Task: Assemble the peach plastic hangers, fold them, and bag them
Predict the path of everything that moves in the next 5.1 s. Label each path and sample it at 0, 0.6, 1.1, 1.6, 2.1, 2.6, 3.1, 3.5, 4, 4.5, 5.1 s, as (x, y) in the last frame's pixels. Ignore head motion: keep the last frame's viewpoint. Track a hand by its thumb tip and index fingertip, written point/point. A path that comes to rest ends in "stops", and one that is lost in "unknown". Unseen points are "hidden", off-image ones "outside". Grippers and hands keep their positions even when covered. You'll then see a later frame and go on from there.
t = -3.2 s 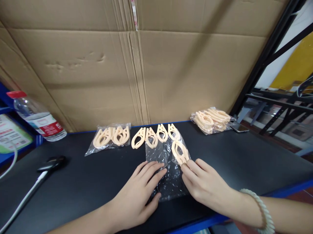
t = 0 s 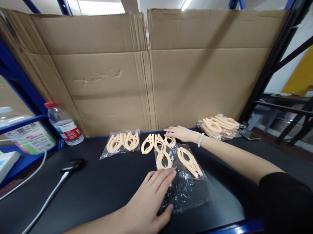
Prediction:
peach folded hanger: (170, 140) (210, 140) (192, 185) (189, 160) (182, 158) stops
peach folded hanger: (159, 143) (159, 143) (159, 143) (159, 143) (159, 143) (159, 143) (168, 142) (190, 132) (192, 190) (167, 159) (165, 160)
clear plastic bag: (182, 178) (183, 176) (182, 175) (182, 176) (184, 176) (182, 177) (181, 178) (183, 175) (183, 172) (180, 166) (183, 175)
left hand: (166, 205)/(179, 174) (167, 203)/(179, 175) (167, 201)/(179, 172) (167, 201)/(179, 174) (167, 202)/(183, 182) (166, 208)/(182, 184) (166, 206)/(182, 183) (166, 204)/(181, 180) (165, 197)/(176, 171) (164, 195)/(173, 169) (167, 202)/(177, 179)
right hand: (176, 134)/(166, 136) (223, 144)/(216, 142) (213, 219)/(202, 217) (196, 179)/(198, 185) (189, 151)/(186, 152) (166, 137)/(153, 138) (177, 140)/(172, 137) (197, 133)/(196, 130) (210, 215)/(212, 223) (175, 186)/(170, 183) (151, 140)/(146, 139)

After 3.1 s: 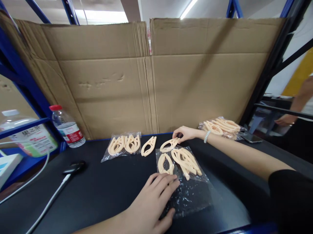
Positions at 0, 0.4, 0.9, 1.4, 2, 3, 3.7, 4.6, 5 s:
peach folded hanger: (169, 145) (191, 135) (195, 193) (169, 161) (167, 163) (167, 163) (167, 163) (168, 166) (167, 166)
peach folded hanger: (149, 146) (149, 146) (149, 146) (149, 146) (149, 146) hidden (182, 159) (183, 161) (181, 163)
clear plastic bag: (183, 181) (185, 178) (185, 175) (182, 169) (185, 178) (181, 174) (179, 173) (180, 165) (178, 166)
left hand: (168, 210)/(184, 186) (168, 208)/(183, 183) (167, 201)/(178, 174) (166, 199)/(175, 172) (169, 206)/(179, 182) (168, 197)/(177, 175) (170, 209)/(182, 180) (163, 180)/(165, 184) (160, 174)/(165, 176)
right hand: (178, 142)/(174, 140) (198, 136)/(197, 133) (213, 219)/(216, 227) (177, 189)/(172, 186) (153, 142)/(147, 142) unknown

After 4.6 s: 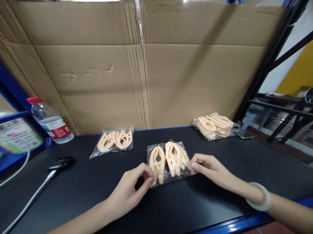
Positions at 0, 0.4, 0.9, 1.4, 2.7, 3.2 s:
peach folded hanger: (157, 163) (157, 163) (157, 161) (160, 159) (161, 157) (160, 156)
peach folded hanger: (173, 159) (171, 160) (172, 158) (173, 153) (174, 151) (174, 151)
clear plastic bag: (169, 162) (168, 163) (169, 161) (169, 158) stops
left hand: (151, 178)/(153, 182) (149, 172)/(154, 174) (150, 172)/(158, 173) (153, 176)/(163, 173) (160, 160)/(156, 162) (167, 173)/(157, 155)
right hand: (191, 164)/(194, 172) (187, 164)/(189, 161) (188, 162)/(186, 164) (191, 156)/(191, 158) (179, 146)/(179, 147) (179, 146)/(179, 147)

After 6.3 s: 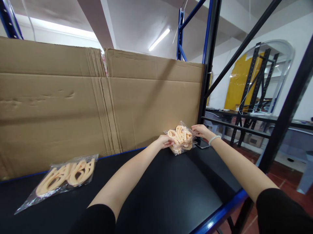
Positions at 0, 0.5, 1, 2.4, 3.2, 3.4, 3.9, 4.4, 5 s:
right hand: (190, 125)/(190, 126) (197, 143)/(193, 137) (184, 128)/(183, 127) (187, 126)/(188, 126) (188, 122)/(189, 121) (189, 121)/(191, 120) (193, 137)/(190, 136) (170, 157)/(167, 157) (126, 188)/(119, 192)

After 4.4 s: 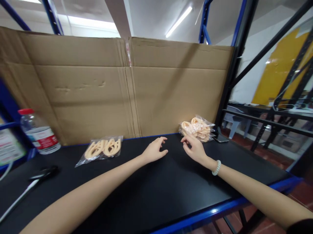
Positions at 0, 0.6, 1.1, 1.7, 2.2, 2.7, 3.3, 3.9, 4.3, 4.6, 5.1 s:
clear plastic bag of peach hangers: (102, 150) (100, 152) (131, 169) (138, 171) (138, 170) (138, 169) (136, 169) (136, 169) (139, 168) (141, 167) (139, 170)
left hand: (166, 150)/(167, 140) (119, 147)/(109, 142) (131, 182)/(142, 159) (137, 174)/(144, 159) (137, 174)/(143, 159) (137, 173)/(143, 160) (125, 156)/(123, 159) (124, 158)/(122, 165) (130, 161)/(131, 152) (134, 166)/(135, 155) (136, 169)/(138, 156)
right hand: (185, 144)/(182, 143) (145, 163)/(140, 165) (160, 152)/(157, 151) (150, 166)/(140, 162) (158, 164)/(153, 166) (168, 159)/(163, 163) (161, 161)/(163, 164) (170, 163)/(164, 168) (164, 160)/(158, 167) (161, 157)/(150, 160) (149, 167)/(137, 161)

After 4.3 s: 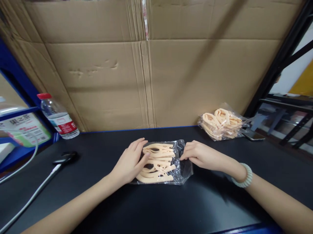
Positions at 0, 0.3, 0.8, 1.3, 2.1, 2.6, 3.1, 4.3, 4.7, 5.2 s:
clear plastic bag of peach hangers: (159, 163) (162, 162) (161, 166) (161, 165) (161, 167) (162, 165) (164, 164) (164, 167) stops
stacked peach folded hangers: (159, 151) (161, 150) (162, 152) (162, 152) (164, 155) (171, 157) (194, 144) (175, 134) stops
left hand: (148, 153)/(148, 143) (153, 159)/(152, 146) (154, 162)/(155, 148) (155, 161)/(155, 148) (154, 162)/(156, 151) stops
right hand: (187, 155)/(179, 163) (185, 152)/(172, 155) (171, 163)/(156, 155) (166, 168)/(152, 153) (174, 164)/(158, 153) (180, 159)/(172, 155) (211, 149)/(195, 145) (183, 170)/(167, 176) (164, 197)/(145, 171) (169, 188)/(157, 173)

